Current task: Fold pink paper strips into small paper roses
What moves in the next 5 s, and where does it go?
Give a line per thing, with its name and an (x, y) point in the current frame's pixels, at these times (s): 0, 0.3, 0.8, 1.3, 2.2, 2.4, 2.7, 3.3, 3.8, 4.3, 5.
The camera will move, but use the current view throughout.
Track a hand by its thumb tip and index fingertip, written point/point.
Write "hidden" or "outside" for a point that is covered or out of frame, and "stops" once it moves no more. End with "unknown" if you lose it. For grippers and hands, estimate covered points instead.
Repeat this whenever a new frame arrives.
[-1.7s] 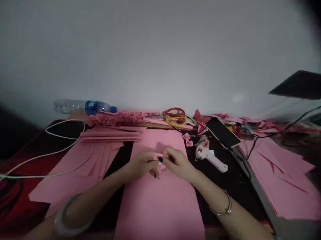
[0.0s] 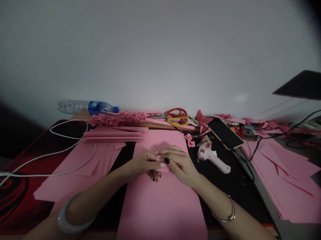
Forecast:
folded pink paper piece: (162, 165) (163, 165) (164, 167) (162, 160) (159, 158) (159, 157) (159, 156) (166, 166) (164, 163) (162, 154) (165, 153)
left hand: (166, 164)/(162, 172) (166, 164)/(165, 171) (168, 170)/(165, 178) (166, 160)/(165, 169) (164, 157)/(166, 163) (164, 156)/(166, 161) (163, 156)/(165, 161) (169, 167)/(169, 175) (167, 164)/(166, 170) (161, 155)/(162, 159) (163, 154)/(166, 159)
right hand: (167, 160)/(158, 162) (168, 159)/(159, 162) (164, 159)/(171, 167) (164, 153)/(162, 158) (168, 157)/(159, 151) (168, 157)/(158, 149) (169, 157)/(158, 151) (164, 159)/(173, 168) (167, 157)/(174, 166) (167, 155)/(168, 156) (168, 154)/(167, 157)

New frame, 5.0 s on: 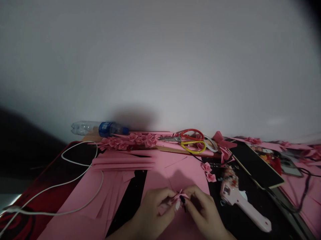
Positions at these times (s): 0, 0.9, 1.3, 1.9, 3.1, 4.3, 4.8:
folded pink paper piece: (181, 196) (180, 201) (181, 204) (178, 202) (177, 194) (172, 187) (173, 190)
left hand: (179, 201)/(183, 206) (182, 204)/(179, 202) (180, 201)/(176, 206) (176, 199)/(170, 196) (173, 196)/(177, 193) (167, 184)/(169, 184) (170, 189)/(167, 194)
right hand: (184, 198)/(183, 202) (184, 200)/(182, 202) (187, 200)/(185, 208) (184, 197)/(182, 205) (183, 202)/(176, 201) (175, 188)/(176, 198) (178, 193)/(179, 204)

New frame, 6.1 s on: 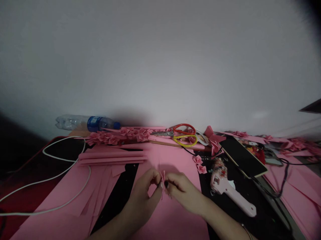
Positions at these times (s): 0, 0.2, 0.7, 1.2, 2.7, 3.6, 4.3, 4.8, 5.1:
left hand: (160, 184)/(159, 188) (160, 185)/(160, 188) (160, 186)/(163, 188) (158, 186)/(159, 195) (163, 182)/(163, 192) (164, 177)/(163, 185) (164, 179)/(165, 192) stops
right hand: (170, 187)/(168, 193) (169, 187)/(168, 194) (169, 186)/(165, 192) (169, 188)/(167, 195) (168, 183)/(170, 192) (166, 176)/(168, 192) stops

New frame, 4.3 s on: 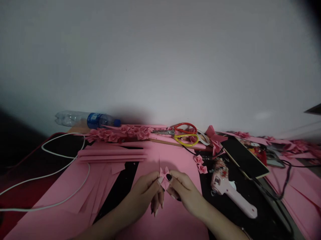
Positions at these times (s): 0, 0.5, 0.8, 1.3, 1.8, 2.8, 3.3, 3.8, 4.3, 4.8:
folded pink paper piece: (165, 178) (164, 179) (164, 178) (164, 178) (163, 184) (166, 195) (165, 187) stops
left hand: (165, 178)/(165, 191) (165, 178)/(162, 191) (164, 178)/(163, 191) (167, 181)/(164, 190) (172, 191)/(165, 194) (173, 197)/(167, 205) (168, 182)/(166, 193) (167, 181)/(164, 198) (164, 177)/(163, 193) (164, 181)/(162, 195)
right hand: (167, 175)/(171, 190) (167, 176)/(169, 190) (168, 176)/(167, 189) (167, 177)/(166, 190) (162, 190)/(161, 208) (172, 204)/(170, 210) (165, 183)/(169, 197) (163, 183)/(163, 201) (166, 183)/(162, 196) (164, 185)/(163, 198)

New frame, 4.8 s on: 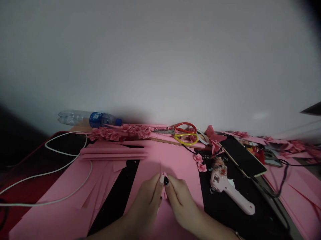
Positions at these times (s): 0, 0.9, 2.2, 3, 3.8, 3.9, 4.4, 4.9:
folded pink paper piece: (164, 185) (164, 180) (164, 178) (165, 185) (167, 177) stops
left hand: (165, 178)/(163, 192) (166, 176)/(165, 190) (161, 172)/(162, 198) (168, 177)/(160, 197) (162, 180)/(160, 191) (159, 180)/(159, 192) (166, 179)/(165, 180) (165, 178)/(165, 178)
right hand: (164, 182)/(163, 194) (168, 180)/(162, 167) (169, 178)/(175, 189) (171, 184)/(177, 194) (170, 180)/(178, 189) (170, 178)/(176, 190) (172, 174)/(177, 184) (172, 173)/(175, 182)

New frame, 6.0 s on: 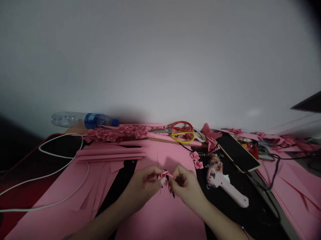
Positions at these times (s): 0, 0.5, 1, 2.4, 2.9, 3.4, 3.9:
left hand: (166, 180)/(170, 178) (165, 180)/(164, 174) (166, 180)/(166, 176) (164, 174)/(161, 169) (167, 182)/(164, 178) (167, 183)/(164, 179) (165, 178)/(164, 171)
right hand: (167, 177)/(174, 183) (168, 175)/(171, 182) (170, 175)/(171, 181) (175, 174)/(167, 168) (169, 176)/(163, 174) (169, 176)/(165, 179) (171, 175)/(167, 171)

